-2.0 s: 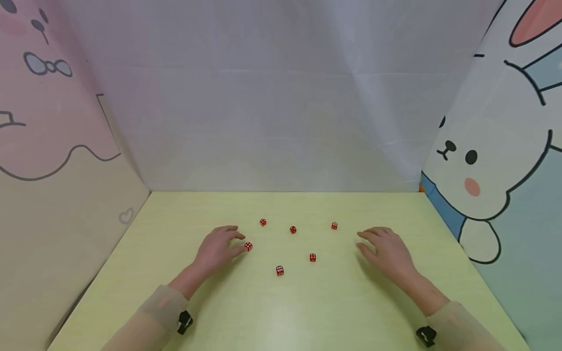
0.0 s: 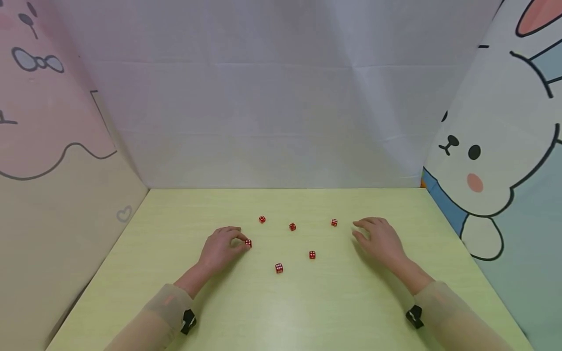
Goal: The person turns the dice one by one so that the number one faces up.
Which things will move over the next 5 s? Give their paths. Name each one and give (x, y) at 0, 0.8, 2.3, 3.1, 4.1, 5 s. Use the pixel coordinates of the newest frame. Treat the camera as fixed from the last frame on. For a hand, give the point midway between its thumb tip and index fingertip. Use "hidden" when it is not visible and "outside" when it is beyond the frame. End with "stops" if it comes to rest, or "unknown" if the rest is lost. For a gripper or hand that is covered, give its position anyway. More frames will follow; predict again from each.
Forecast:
red die with white pips: (334, 222) (334, 222) (334, 222) (334, 223) (335, 222) (342, 236)
right hand: (353, 228) (349, 225) (336, 222) (335, 223) (335, 224) (343, 237)

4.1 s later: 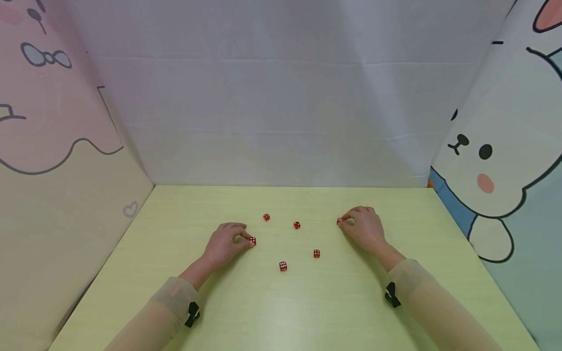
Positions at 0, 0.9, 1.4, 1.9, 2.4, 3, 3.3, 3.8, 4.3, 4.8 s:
red die with white pips: (340, 221) (347, 236) (349, 241) stops
right hand: (340, 223) (348, 237) (349, 242) stops

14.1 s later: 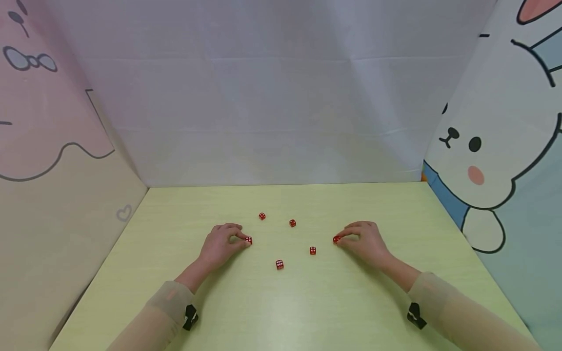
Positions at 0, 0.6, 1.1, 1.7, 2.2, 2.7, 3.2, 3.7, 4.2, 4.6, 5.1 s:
red die with white pips: (335, 239) (336, 239) (338, 240) (339, 241) (339, 241) (339, 241) (339, 241) (340, 234) (336, 225) stops
right hand: (337, 240) (337, 242) (340, 244) (340, 243) (344, 240) (340, 241) (339, 242) (339, 237) (336, 228) stops

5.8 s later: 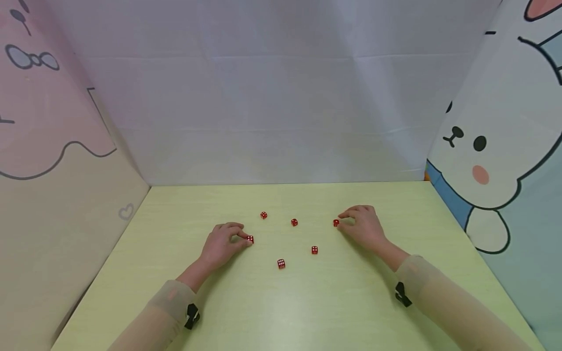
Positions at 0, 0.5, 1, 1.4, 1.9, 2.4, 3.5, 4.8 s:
red die with white pips: (314, 250) (314, 250) (314, 250) (314, 250) (314, 250) (314, 250) (314, 248) (336, 249)
right hand: (337, 222) (344, 224) (344, 230) (340, 235) (332, 243) (320, 248) (315, 251) (337, 251)

